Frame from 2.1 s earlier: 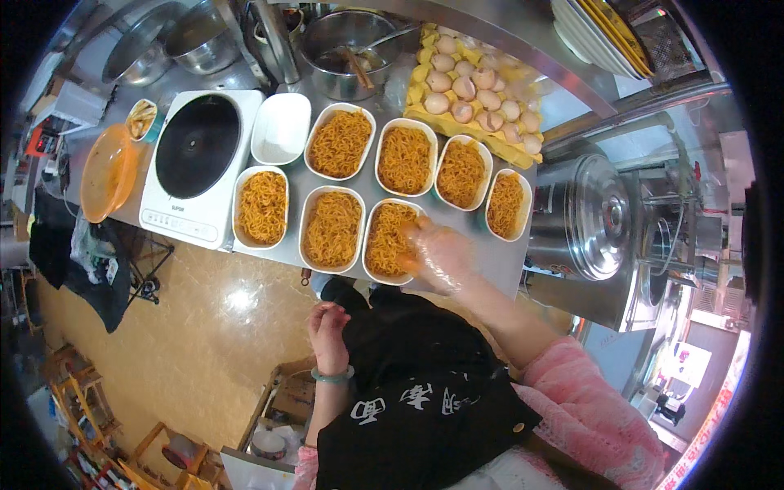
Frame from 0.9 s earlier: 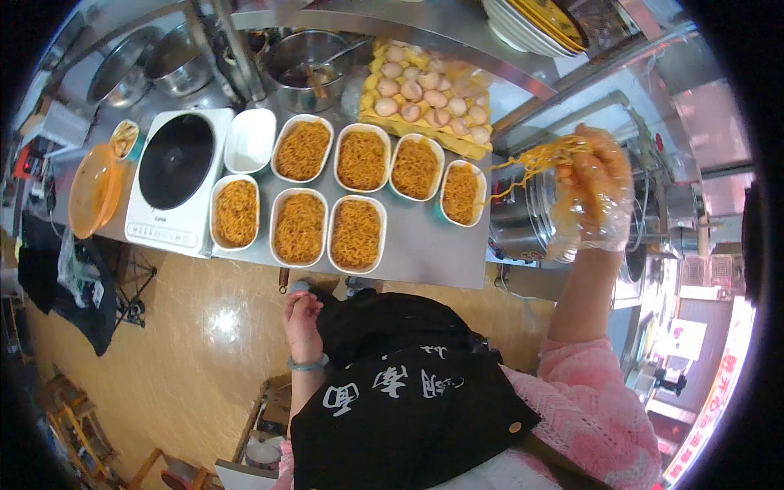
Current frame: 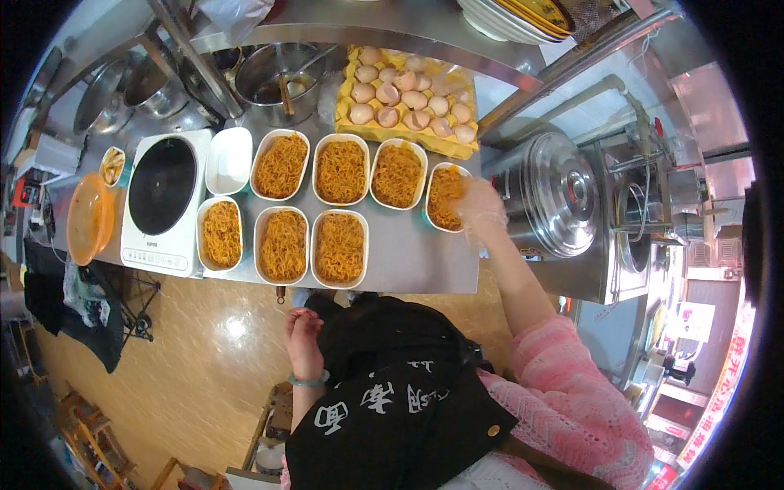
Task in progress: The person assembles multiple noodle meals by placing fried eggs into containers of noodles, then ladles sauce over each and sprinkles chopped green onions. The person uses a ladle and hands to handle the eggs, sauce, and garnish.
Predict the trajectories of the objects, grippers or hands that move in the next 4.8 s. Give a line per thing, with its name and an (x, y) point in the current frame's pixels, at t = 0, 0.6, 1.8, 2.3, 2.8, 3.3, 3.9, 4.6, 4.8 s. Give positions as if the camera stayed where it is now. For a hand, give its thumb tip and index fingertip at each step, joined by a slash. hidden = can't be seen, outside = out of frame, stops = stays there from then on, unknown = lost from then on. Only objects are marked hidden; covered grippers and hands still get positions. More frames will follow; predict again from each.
orange plastic bowl: (89, 218) (89, 218) (89, 218) (89, 218) (89, 218) (89, 218) (89, 218) (117, 216) (106, 217)
left hand: (305, 315)/(304, 311) (307, 315)/(307, 312) (302, 320)/(302, 317) (302, 311)/(300, 307) (408, 316)/(416, 284) (226, 271)/(200, 254) (86, 261)/(102, 236) (69, 246)/(85, 234) (52, 276)/(60, 264)
right hand: (459, 203)/(470, 190) (472, 203)/(468, 198) (429, 167)/(417, 161) (370, 172)/(365, 170) (410, 148)/(372, 140) (278, 174)/(283, 153) (100, 238)/(96, 206) (131, 220)/(139, 210) (106, 222)/(113, 216)

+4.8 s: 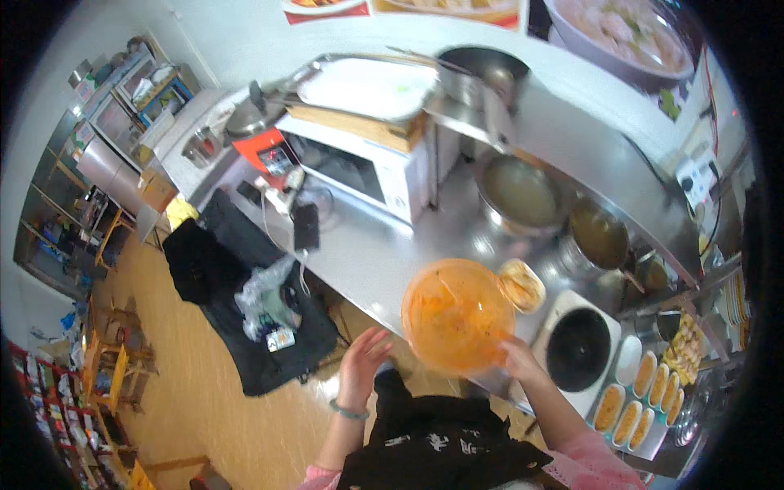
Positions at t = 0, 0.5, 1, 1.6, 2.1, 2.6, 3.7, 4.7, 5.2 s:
orange plastic bowl: (458, 315) (332, 53) (390, 64) stops
teal and white tub of fried eggs: (522, 285) (522, 285) (522, 285) (511, 283) (520, 308) (582, 413) (641, 451) (659, 431) (671, 424)
fried egg piece: hidden hidden hidden hidden hidden hidden (637, 461) (653, 436) (668, 431)
left hand: (358, 342)/(374, 332) (226, 320)/(238, 312) (303, 288)/(304, 287) (499, 287)/(498, 286) (495, 305)/(498, 293) (560, 400)/(564, 378) (628, 443)/(624, 428) (644, 433)/(634, 418) (656, 428)/(648, 415)
right hand: (496, 340)/(489, 330) (349, 70)/(353, 71) (389, 274)/(388, 253) (528, 454)/(533, 452) (544, 426)/(545, 421) (594, 418)/(603, 411) (639, 459)/(648, 452) (652, 442)/(656, 435) (673, 428)/(669, 424)

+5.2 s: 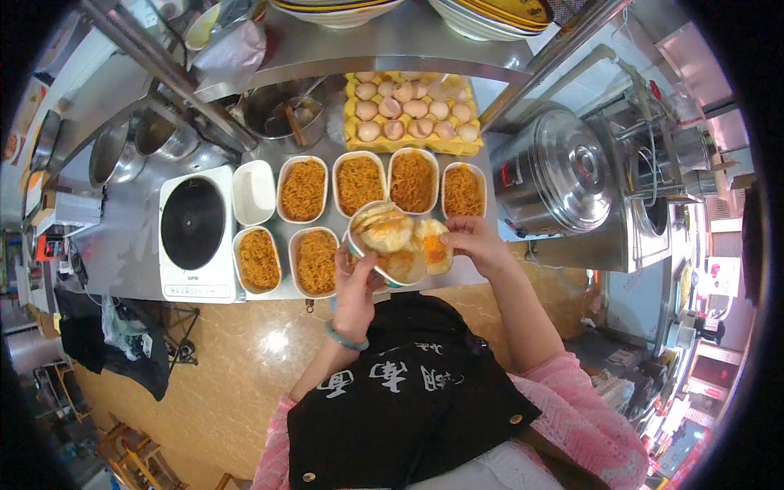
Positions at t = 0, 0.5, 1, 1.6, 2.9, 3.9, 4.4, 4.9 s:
teal and white tub of fried eggs: (388, 243) (361, 248) (371, 255) (398, 251) (330, 272) (339, 274) (317, 284) (310, 292)
fried egg piece: (432, 246) (471, 183) (462, 187) stops
fried egg piece: hidden hidden hidden (390, 239) (413, 172) stops
fried egg piece: hidden hidden hidden hidden hidden (354, 294) (372, 182) (362, 176)
left hand: (370, 256)/(355, 239) (346, 269)/(326, 248) (358, 279)/(337, 258) (383, 267)/(364, 248) (312, 297)/(296, 275) (327, 292)/(307, 275) (302, 305)/(289, 289) (295, 316)/(283, 300)
right hand: (442, 239)/(437, 232) (481, 191)/(479, 178) (479, 195)/(476, 188) (415, 248)/(406, 239) (418, 175)/(420, 166) (371, 287)/(362, 283) (387, 174)/(386, 172) (373, 165)/(371, 158)

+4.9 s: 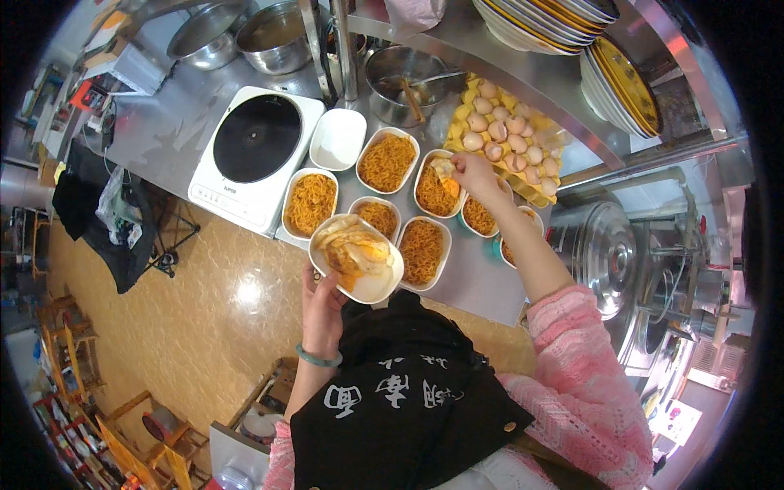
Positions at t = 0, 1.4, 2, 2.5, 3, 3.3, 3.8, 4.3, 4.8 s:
teal and white tub of fried eggs: (356, 258) (399, 250) (336, 257) (314, 259) (309, 259) (315, 259) (362, 257) (362, 259) (369, 257)
fried egg piece: hidden (389, 243) (433, 227) (422, 232) (425, 242) stops
left hand: (333, 274)/(323, 254) (375, 255)/(362, 238) (310, 271)/(304, 252) (288, 277)/(283, 256) (283, 279)/(279, 257) (288, 278)/(284, 255) (347, 279)/(329, 254) (353, 276)/(334, 258) (356, 274)/(335, 259)
right hand: (455, 173)/(456, 166) (406, 246)/(404, 232) (447, 223)/(445, 216) (431, 237)/(437, 228) (432, 240)/(438, 232) (439, 253)/(436, 240) (365, 277)/(367, 263) (366, 277)/(368, 258) (374, 256)/(379, 237)

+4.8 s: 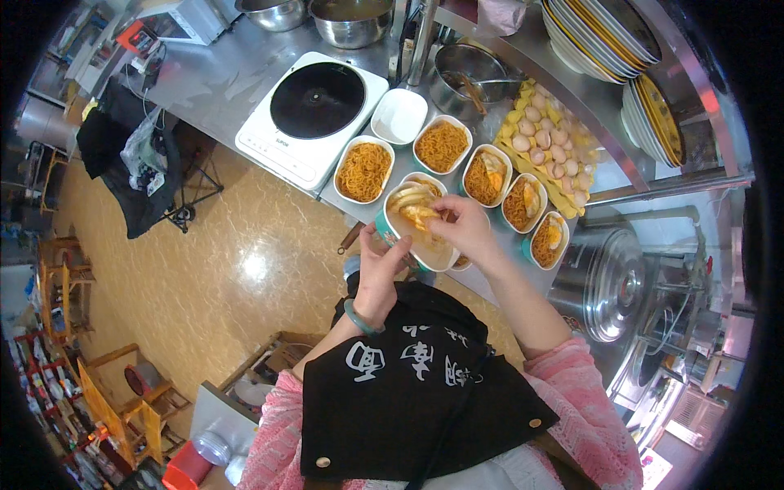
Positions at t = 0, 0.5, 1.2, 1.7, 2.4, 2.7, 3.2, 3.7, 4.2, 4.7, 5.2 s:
teal and white tub of fried eggs: (419, 225) (336, 214) (341, 212) (368, 219) (291, 226) (299, 221) (313, 210) (356, 218) (337, 232) (297, 233) (329, 225)
fried egg piece: (419, 216) (448, 182) (422, 200) stops
fried egg piece: hidden hidden hidden (381, 207) (453, 134) (451, 139) (434, 149) stops
fried egg piece: hidden hidden hidden hidden hidden hidden hidden (349, 202) (389, 157) (377, 159) (372, 161)
fried egg piece: hidden hidden hidden hidden hidden hidden hidden hidden (327, 221) (286, 223) (323, 217)
left hand: (407, 238)/(383, 223) (316, 235)/(311, 220) (322, 234)/(311, 219) (351, 236)/(334, 221) (277, 251)/(267, 237) (284, 247)/(274, 232) (299, 233)/(289, 222) (333, 229)/(329, 216) (314, 243)/(313, 232) (276, 252)/(277, 236) (310, 240)/(304, 227)
right hand: (426, 224)/(430, 209) (457, 184)/(457, 180) (413, 202)/(417, 189) (386, 208)/(389, 195) (458, 137)/(460, 128) (450, 146)/(456, 138) (416, 155)/(419, 146) (366, 200)/(353, 185) (395, 159)/(397, 155) (382, 158)/(386, 156) (338, 227)/(336, 211)

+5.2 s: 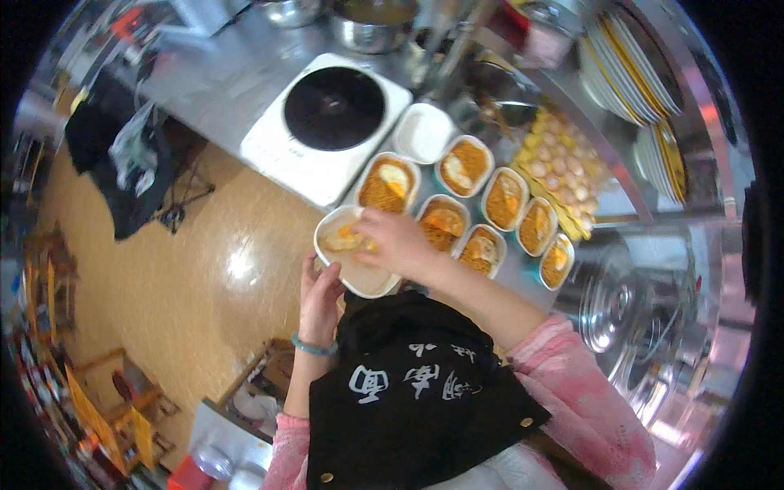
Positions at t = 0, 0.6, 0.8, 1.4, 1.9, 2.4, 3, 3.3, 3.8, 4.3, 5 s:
teal and white tub of fried eggs: (356, 251) (417, 289) (419, 290) (334, 240) (314, 180) outside outside outside outside hidden hidden
fried egg piece: (347, 240) (406, 283) (411, 288) (325, 227) (309, 174) outside outside hidden hidden hidden hidden
left hand: (334, 266)/(323, 248) (393, 294)/(383, 272) (393, 296)/(385, 273) (298, 258)/(307, 233) (275, 195)/(293, 180) outside outside outside outside (519, 102)/(535, 93) (458, 416)/(467, 410)
right hand: (364, 251)/(361, 234) (414, 292)/(417, 281) (418, 300)/(422, 288) (473, 315)/(475, 305) (481, 296)/(492, 277) (521, 257)/(540, 232) (516, 277)/(526, 259) (486, 272)/(502, 260) (534, 317)/(523, 288) (400, 405)/(401, 408) outside

